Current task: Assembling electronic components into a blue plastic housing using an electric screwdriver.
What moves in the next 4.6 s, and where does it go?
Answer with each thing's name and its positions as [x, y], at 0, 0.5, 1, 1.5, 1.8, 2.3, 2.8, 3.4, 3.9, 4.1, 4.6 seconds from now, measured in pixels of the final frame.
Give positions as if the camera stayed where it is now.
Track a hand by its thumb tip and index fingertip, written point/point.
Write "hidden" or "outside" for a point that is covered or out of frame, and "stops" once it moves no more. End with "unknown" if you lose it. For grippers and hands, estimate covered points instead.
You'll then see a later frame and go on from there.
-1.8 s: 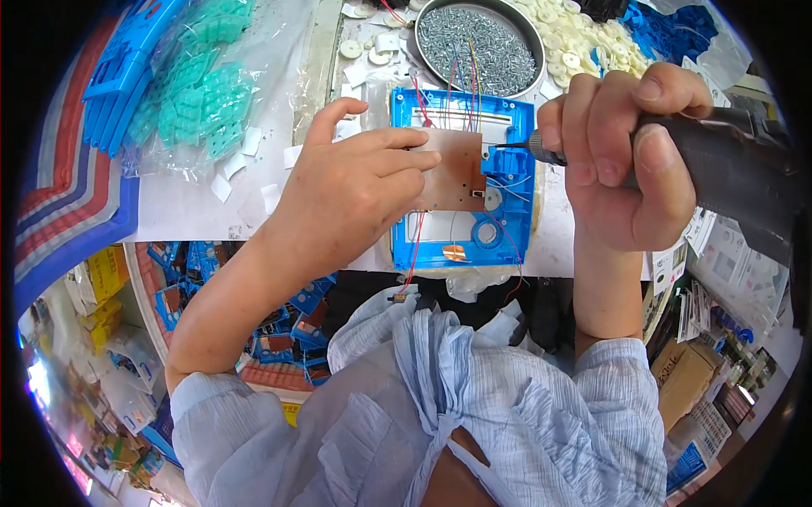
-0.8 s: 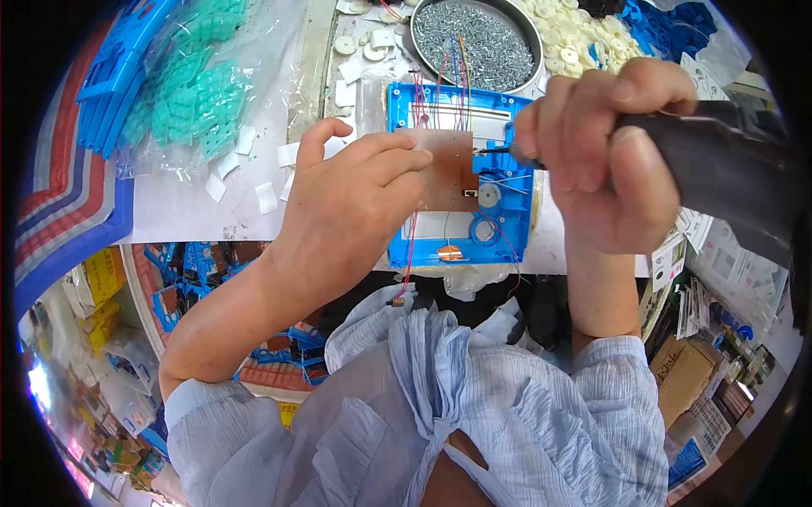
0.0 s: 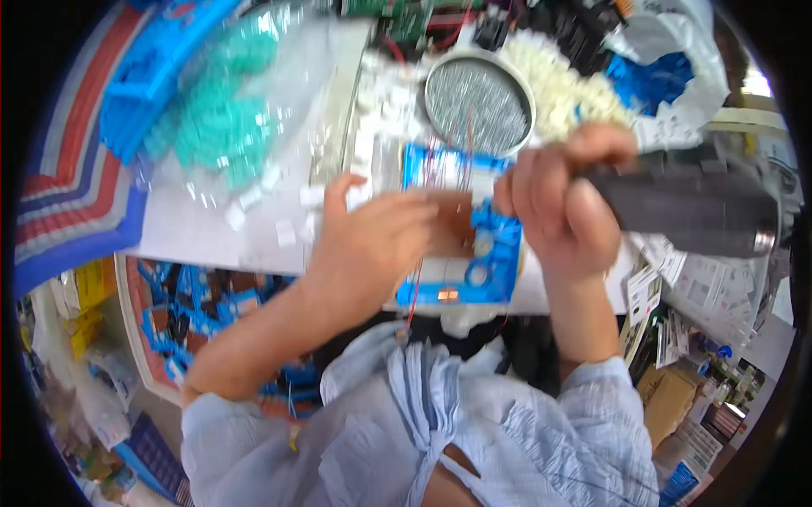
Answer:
grey electric screwdriver: [660, 203] [664, 245] [695, 226] [636, 184] [601, 169] [590, 164] [654, 251] [613, 270] [626, 252] [665, 213] [699, 172]
left hand: [414, 249]/[419, 240] [460, 249]/[462, 240] [481, 108]/[478, 99] [498, 91]/[477, 83] [491, 80]/[472, 74] [399, 205]/[394, 200] [432, 242]/[427, 238] [391, 260]/[416, 246] [420, 288]/[412, 269] [411, 285]/[405, 280] [394, 263]/[393, 251]
right hand: [559, 206]/[555, 159] [599, 274]/[596, 223] [661, 223]/[661, 182] [525, 189]/[519, 139] [450, 179]/[465, 142] [440, 187]/[454, 146] [574, 277]/[556, 203] [487, 279]/[501, 234] [515, 271]/[516, 192] [622, 240]/[670, 138] [464, 301]/[466, 290]

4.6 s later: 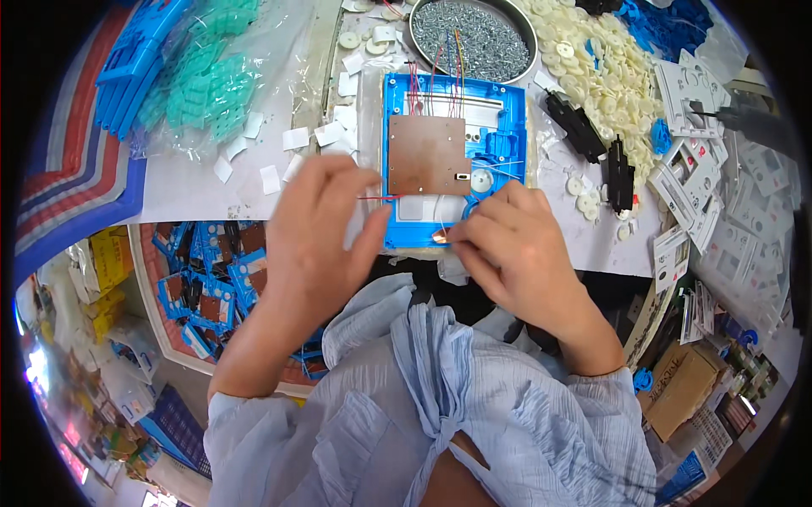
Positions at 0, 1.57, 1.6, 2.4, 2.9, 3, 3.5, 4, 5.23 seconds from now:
small copper foil sticker: [441, 236] [422, 233] [422, 235] [423, 234] [420, 234] [421, 234] [448, 238] [463, 222] [460, 218]
left hand: [378, 206]/[376, 192] [406, 237]/[395, 233] [407, 237]/[396, 231] [400, 240]/[395, 242] [404, 242]/[397, 243] [403, 242]/[397, 244] [434, 249]/[428, 252] [446, 250]/[453, 241] [444, 233]/[445, 231]
right hand: [463, 250]/[464, 237] [443, 256]/[438, 238] [443, 255]/[438, 238] [443, 255]/[440, 238] [441, 257]/[438, 239] [441, 256]/[438, 241] [460, 259]/[460, 243] [471, 248]/[479, 237] [468, 230]/[467, 228]

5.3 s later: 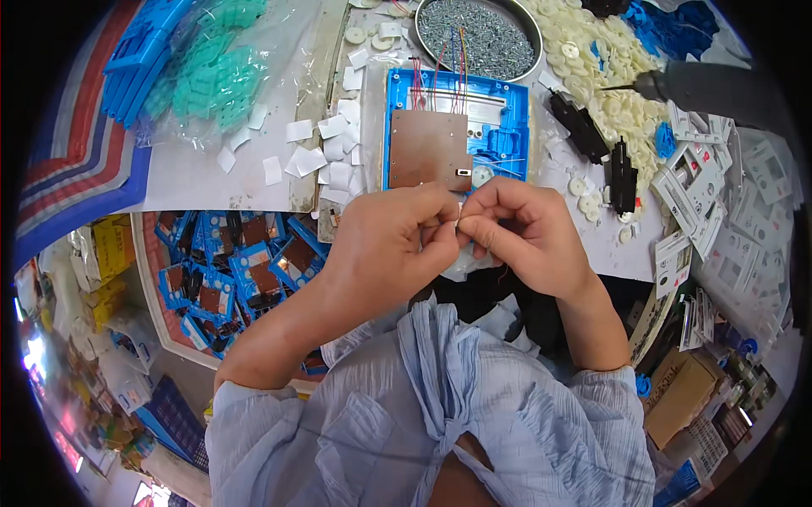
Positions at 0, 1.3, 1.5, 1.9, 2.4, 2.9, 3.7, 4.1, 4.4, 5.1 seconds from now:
small copper foil sticker: [461, 213] [457, 216] [456, 214] [455, 210] [431, 207] [427, 199] [415, 203] [413, 200] [407, 200] [406, 198]
small switch board on red wires: [335, 219] hidden hidden hidden hidden hidden hidden hidden hidden [363, 128]
left hand: [443, 227]/[445, 226] [436, 228]/[436, 229] [447, 223]/[444, 220] [442, 227]/[436, 219] [403, 221]/[417, 209] [391, 229]/[409, 215] [396, 215]/[394, 196] [371, 234]/[363, 218] [367, 218]/[357, 209] [408, 118]/[398, 108]
right hand: [468, 226]/[468, 223] [466, 237]/[467, 227] [461, 228]/[466, 226] [463, 219]/[458, 219] [454, 235]/[458, 222] [439, 245]/[434, 205] [436, 251]/[431, 202] [436, 251]/[428, 198] [445, 255]/[423, 202] [444, 253]/[413, 200]

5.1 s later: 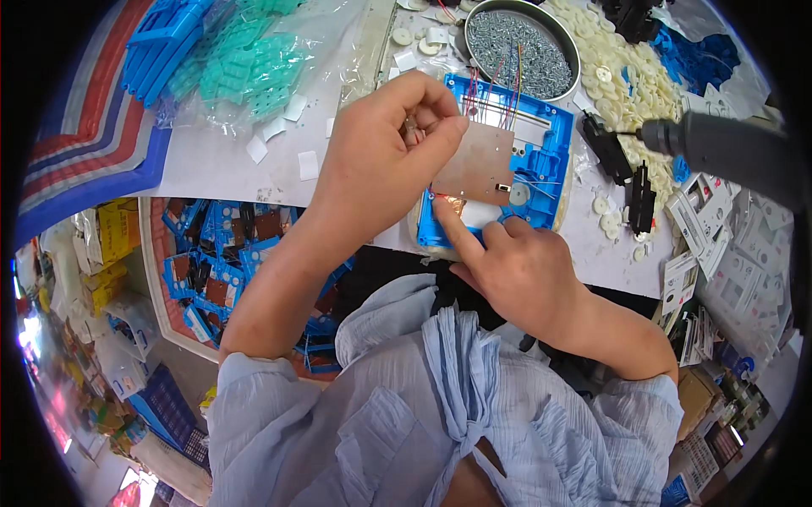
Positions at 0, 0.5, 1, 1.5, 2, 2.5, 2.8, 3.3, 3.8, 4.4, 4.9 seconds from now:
blue plastic housing: [495, 167] [495, 167] [495, 167] [492, 171] [489, 172] [492, 173] [496, 173] [499, 172] [506, 183] stops
small copper foil sticker: [450, 205] [463, 224] stops
small switch board on red wires: [416, 132] [469, 167] [496, 179] [537, 256] [529, 253] [530, 257] [533, 255] [532, 250] [538, 258] stops
left hand: [459, 126]/[448, 115] [455, 181]/[454, 150] [475, 195]/[477, 168] [502, 259]/[517, 235] [482, 262]/[501, 245] [478, 263]/[516, 254] [478, 266]/[519, 252] [479, 271]/[519, 252] [471, 203]/[483, 175] [468, 91]/[460, 77] [469, 113]/[481, 94]
right hand: [474, 261]/[449, 207] [490, 271]/[475, 226] [476, 247]/[467, 213] [535, 261]/[533, 243] [533, 259]/[537, 253] [530, 261]/[539, 255] [536, 263]/[535, 256] [538, 248]/[541, 246] [491, 111]/[510, 114] [485, 198]/[485, 174] [484, 80]/[472, 66]

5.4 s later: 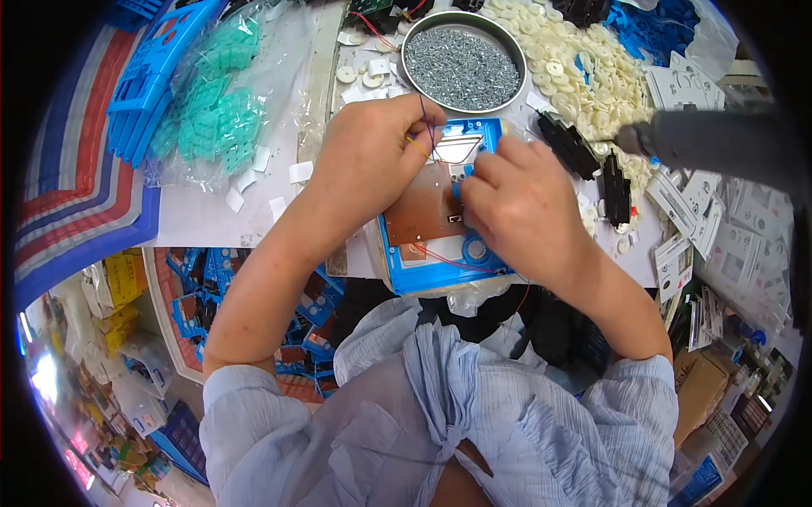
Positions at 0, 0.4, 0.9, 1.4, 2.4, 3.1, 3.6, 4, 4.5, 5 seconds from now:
blue plastic housing: [444, 209] [444, 208] [444, 209] [442, 219] [433, 218] [433, 219] [435, 220] [438, 219] [434, 218] [430, 221]
left hand: [435, 135]/[435, 125] [452, 157]/[445, 149] [450, 199]/[445, 186] [442, 164]/[434, 148] [448, 170]/[447, 163] [446, 179]/[438, 170] [446, 185]/[440, 170] [457, 171]/[452, 160] [441, 172]/[438, 156] [437, 165]/[439, 153]
right hand: [475, 207]/[479, 201] [475, 226]/[478, 216] [471, 227]/[478, 220] [474, 221]/[472, 210] [482, 191]/[476, 179] [480, 190]/[481, 182] [481, 194]/[481, 184] [475, 188]/[477, 178] [472, 188]/[470, 179] [489, 229]/[472, 204]

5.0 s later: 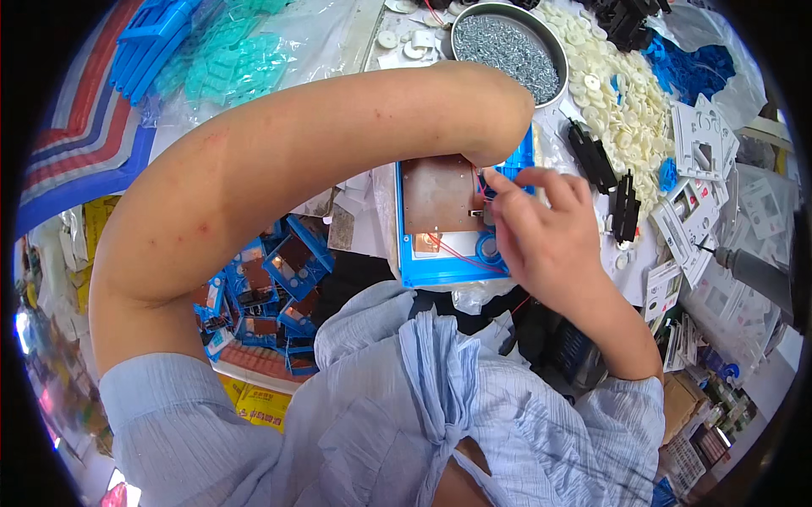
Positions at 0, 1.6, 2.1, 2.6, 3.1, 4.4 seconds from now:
left hand: [463, 148]/[467, 137] [417, 202]/[450, 176] [422, 108]/[398, 106] [437, 142]/[438, 132] [446, 151]/[450, 147] [446, 148]/[446, 140]
right hand: [506, 223]/[497, 194] [494, 224]/[495, 183] [489, 221]/[489, 187] [478, 147]/[472, 120] [484, 177]/[477, 130] [431, 241]/[434, 183]

